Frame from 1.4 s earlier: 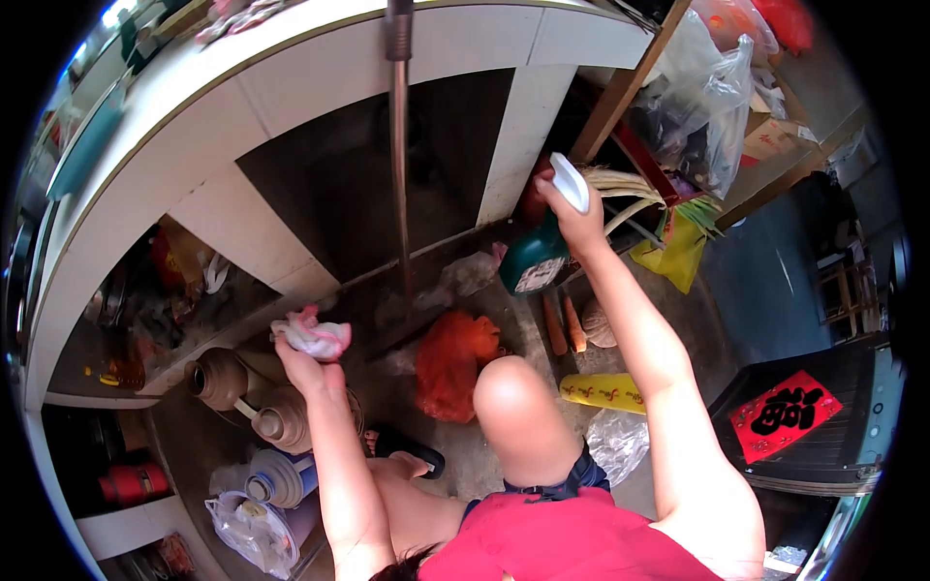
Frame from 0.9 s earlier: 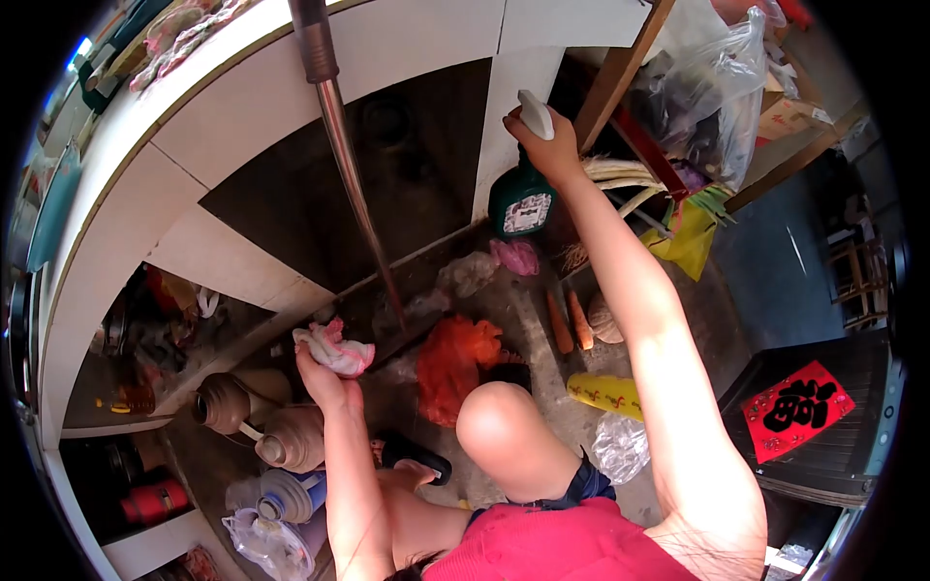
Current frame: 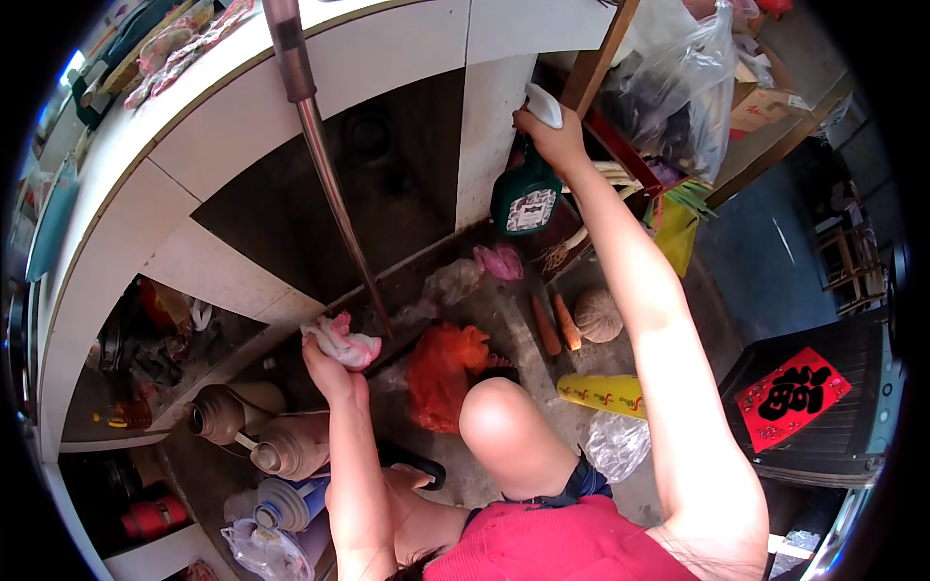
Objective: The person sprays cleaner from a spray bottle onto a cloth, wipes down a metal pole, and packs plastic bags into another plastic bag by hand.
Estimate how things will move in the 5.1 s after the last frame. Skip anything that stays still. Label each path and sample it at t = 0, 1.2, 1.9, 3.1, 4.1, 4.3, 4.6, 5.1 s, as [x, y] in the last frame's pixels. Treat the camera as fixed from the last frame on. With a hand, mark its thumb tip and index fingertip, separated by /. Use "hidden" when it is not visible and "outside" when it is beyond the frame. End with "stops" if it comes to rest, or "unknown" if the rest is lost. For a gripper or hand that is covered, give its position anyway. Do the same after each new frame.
green spray bottle: [527, 190] [720, 318] [642, 373] hidden [611, 384] stops
white and pink cloth: [344, 341] [348, 340] [388, 394] [400, 413] [391, 423] [390, 409] [380, 366] [366, 328]
broom with metal pole: [327, 182] [327, 182] [327, 182] [327, 182] [327, 182] [327, 182] [327, 182] [347, 202]
yellow roll of wrap: [603, 394] [603, 394] [603, 394] [637, 392] [699, 339] [699, 338] [701, 344] [666, 354]
left hand: [312, 334]/[324, 315] [315, 330]/[328, 316] [362, 382]/[376, 365] [366, 409]/[374, 389] [355, 420]/[365, 402] [357, 404]/[363, 386] [343, 357]/[354, 344] [331, 318]/[341, 303]
right hand: [515, 115]/[522, 113] [755, 274]/[757, 257] [649, 365]/[666, 367] [679, 385]/[671, 371] [738, 334]/[731, 336] [740, 329]/[730, 336] [729, 322]/[741, 326] [345, 267]/[317, 252]

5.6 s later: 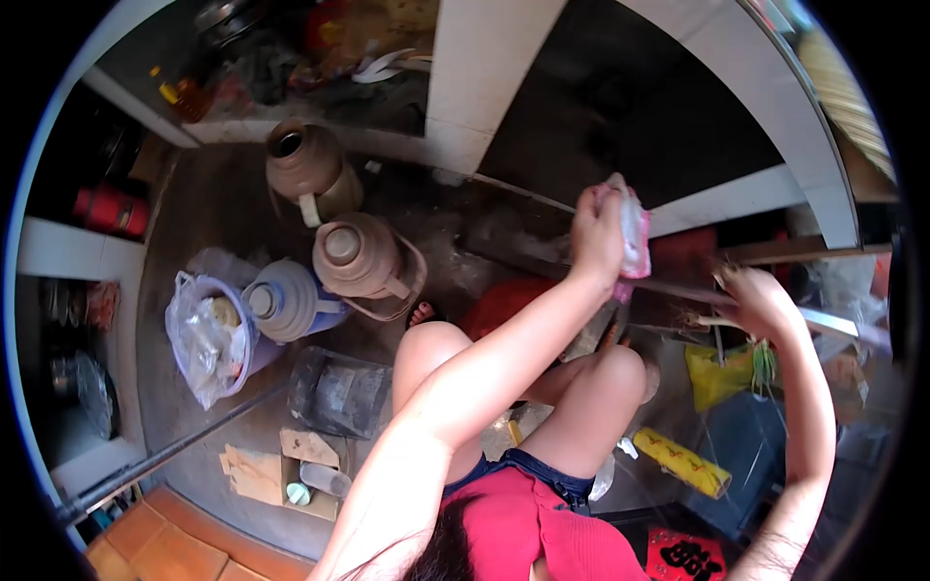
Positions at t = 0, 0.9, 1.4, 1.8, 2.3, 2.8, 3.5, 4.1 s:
white and pink cloth: [629, 232] [647, 231] [625, 203] [628, 223] [646, 229] [642, 242] [652, 246] [646, 236]
broom with metal pole: [697, 295] [665, 282] [631, 227] [675, 277] [684, 294] [672, 265] [679, 304] [691, 299]
left hand: [613, 190]/[621, 189] [632, 195]/[638, 197] [603, 172]/[611, 173] [609, 191]/[613, 191] [631, 196]/[636, 197] [626, 206]/[625, 205] [638, 213]/[640, 215] [633, 201]/[638, 198]
right hand: [722, 306]/[732, 294] [634, 215]/[636, 196] [595, 170]/[592, 150] [677, 283]/[663, 257] [658, 265]/[646, 242] [658, 238]/[653, 217] [659, 270]/[651, 250] [676, 252]/[668, 238]

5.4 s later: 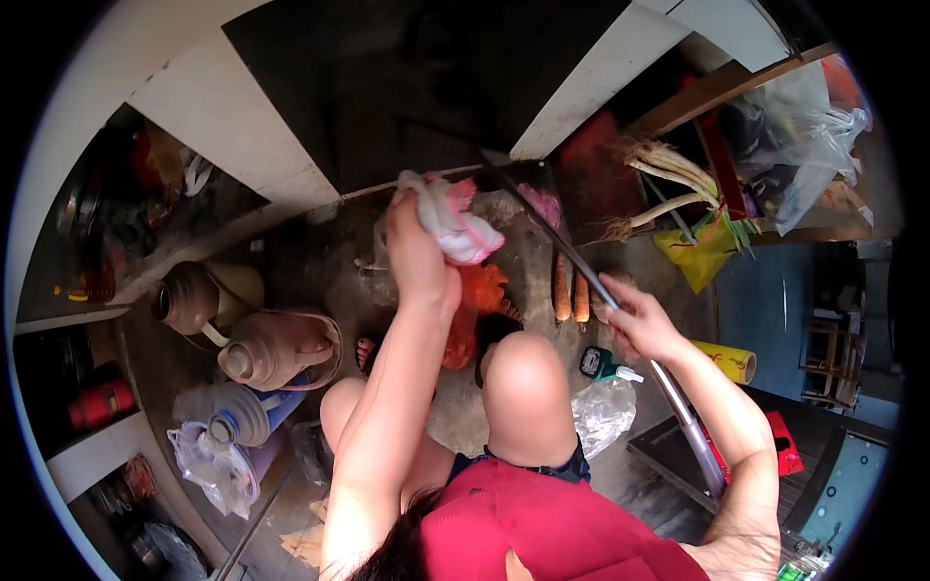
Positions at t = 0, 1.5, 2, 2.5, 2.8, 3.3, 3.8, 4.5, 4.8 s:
white and pink cloth: [455, 219] [471, 250] [389, 304] [377, 381] [444, 369] [445, 347] [434, 346] [420, 344] [425, 335]
broom with metal pole: [574, 261] [578, 322] [587, 347] [602, 332] [565, 363] [533, 251] stops
red plastic bag: [464, 327] [464, 327] [464, 327] [464, 327] [464, 327] [464, 327] [455, 306] [455, 305] [461, 295]
orange plastic bag: [487, 288] [487, 288] [487, 288] [487, 288] [487, 288] [487, 288] [476, 285] [532, 297] [534, 302]
left hand: [403, 193]/[421, 176] [427, 216]/[448, 199] [345, 284]/[365, 265] [322, 375]/[343, 343] [419, 351]/[439, 335] [432, 338]/[443, 341] [455, 326]/[433, 334] [421, 322]/[421, 319] [442, 313]/[435, 290]
right hand: [608, 313]/[601, 279] [593, 385]/[599, 354] [604, 400]/[605, 371] [620, 378]/[620, 349] [568, 388]/[573, 356] [581, 405]/[580, 393] [487, 305]/[481, 279] [558, 299]/[550, 289] [563, 299]/[551, 295]

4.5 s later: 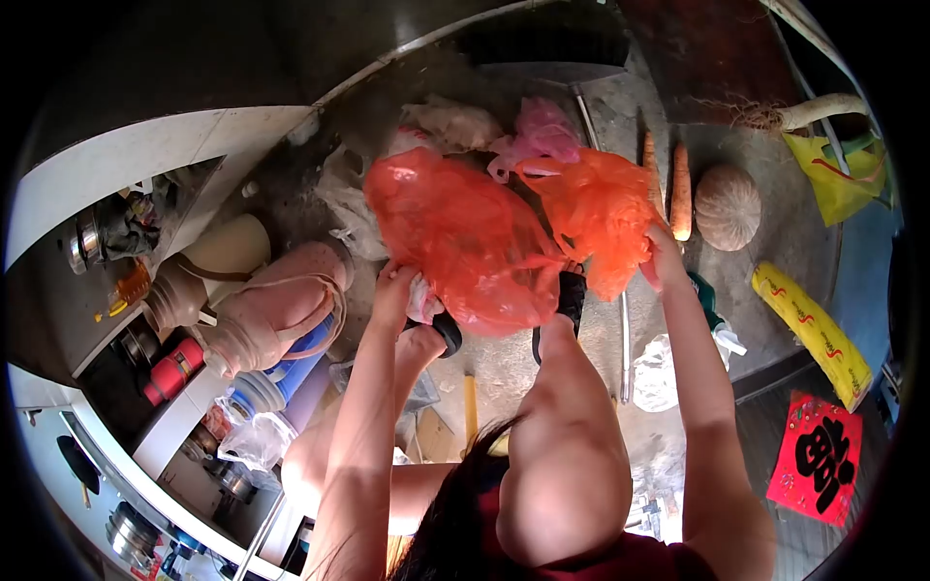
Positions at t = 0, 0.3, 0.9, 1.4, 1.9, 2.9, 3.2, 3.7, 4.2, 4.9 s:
white and pink cloth: [421, 299] [431, 281] [450, 248] [509, 282] [433, 296] hidden hidden [441, 255] [493, 302] [414, 217]
red plastic bag: [465, 240] [465, 229] [486, 225] [437, 214] [472, 219] [471, 228] [477, 252] [463, 250] [396, 227] [396, 227]
orange plastic bag: [599, 214] [604, 218] [603, 239] [549, 213] [622, 217] [550, 197] [566, 212] [608, 208] [518, 197] [478, 183]
pink plastic bag: [539, 138] [539, 138] [539, 138] [539, 138] [539, 138] [535, 134] [536, 165] [546, 167] [464, 167] hidden
clear whitish plastic bag: [349, 200] [349, 200] [349, 200] [349, 200] [349, 200] [349, 200] [349, 200] [349, 200] [349, 200] [372, 169]
left hand: [419, 267]/[422, 260] [447, 252]/[429, 222] [450, 222]/[453, 216] [522, 246]/[494, 227] [430, 250]/[439, 236] [459, 241]/[450, 203] [450, 256]/[445, 239] [432, 214]/[435, 208] [510, 263]/[506, 231] [424, 189]/[426, 167]
right hand: [640, 226]/[628, 202] [649, 222]/[630, 210] [618, 220]/[593, 204] [592, 214]/[580, 207] [648, 202]/[636, 183] [554, 173]/[539, 135] [590, 199]/[585, 172] [627, 207]/[622, 180] [538, 183]/[530, 157] [457, 182]/[396, 139]

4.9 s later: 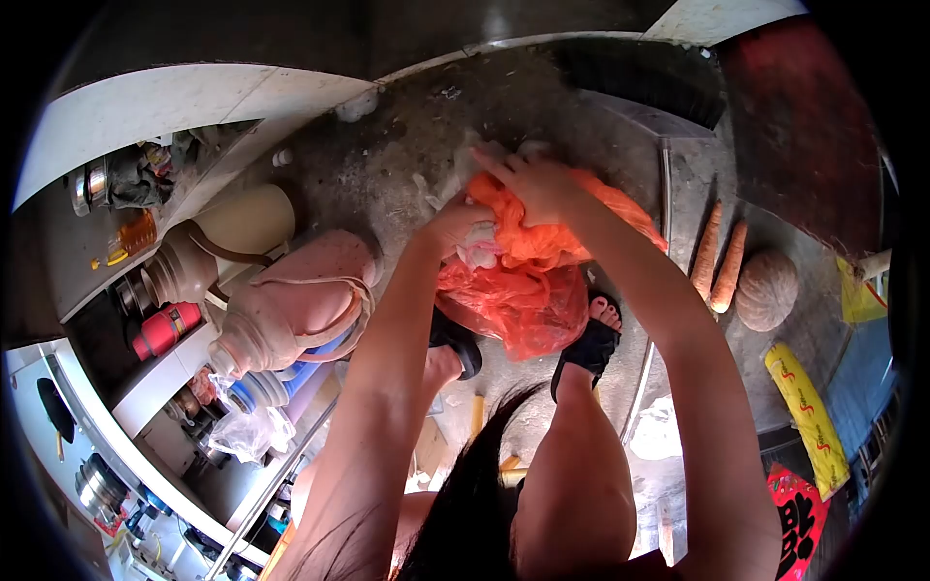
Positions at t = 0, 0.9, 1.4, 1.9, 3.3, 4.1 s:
white and pink cloth: [478, 244] hidden hidden [490, 291] [535, 339] outside
red plastic bag: [519, 302] [534, 300] [523, 296] [496, 218] [560, 192] [288, 365]
orange plastic bag: [552, 221] [682, 325] [709, 313] [682, 338] hidden hidden
pink plastic bag: hidden hidden [631, 334] [628, 396] hidden hidden
clear whitish plastic bag: [448, 183] [677, 235] [700, 195] [588, 290] hidden hidden
left hand: [499, 218]/[499, 188] [533, 296]/[503, 263] [516, 305]/[505, 285] [469, 250]/[475, 235] [512, 285]/[505, 285] outside/[150, 574]
right hand: [529, 213]/[478, 151] [709, 277]/[719, 250] [743, 263]/[743, 234] [676, 286]/[647, 246] [585, 159]/[605, 149] outside

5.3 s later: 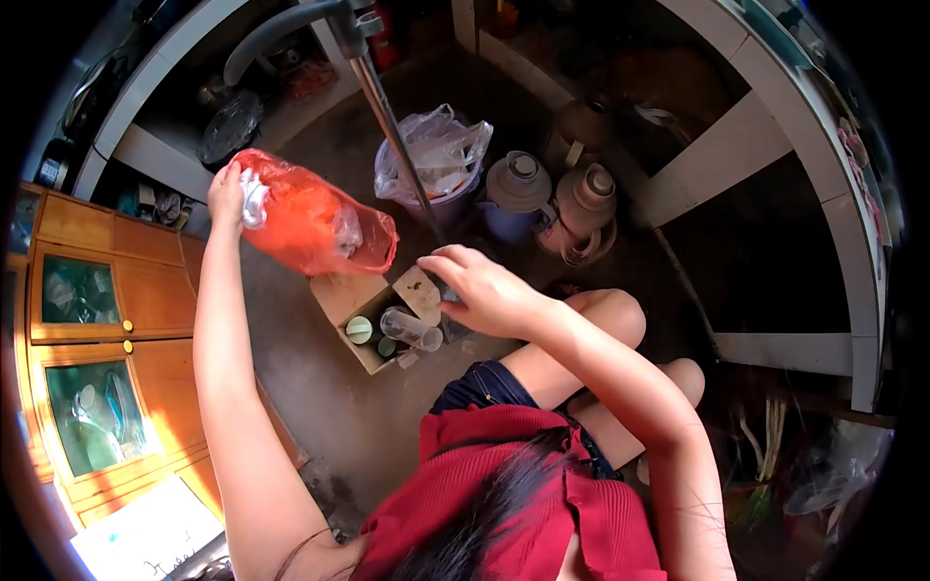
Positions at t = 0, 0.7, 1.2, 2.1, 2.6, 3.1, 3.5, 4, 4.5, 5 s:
white and pink cloth: [253, 199] [357, 315] [527, 303] [704, 325] [737, 338] [745, 317] [747, 300] [744, 278] [719, 227] [718, 222]
broom with metal pole: [672, 382] [672, 382] [672, 382] [628, 398] [667, 404] [733, 315] [735, 308] [740, 353] [721, 372] [704, 417]
red plastic bag: [317, 221] [344, 218] stops
left hand: [234, 163]/[242, 160] [341, 285]/[350, 289] [528, 246]/[545, 255] [717, 301]/[711, 305] [750, 320]/[742, 316] [754, 296]/[747, 293] [756, 279]/[748, 278] [747, 249]/[744, 251] [719, 195]/[723, 200] [717, 190]/[721, 195]
right hand: [448, 304]/[427, 265] [574, 295]/[576, 263] [740, 349]/[747, 339] [599, 429]/[603, 434] [648, 443]/[649, 445] [740, 309]/[743, 302] [735, 305]/[737, 296] [748, 355]/[748, 346] [737, 376]/[737, 365] [715, 410]/[717, 405]

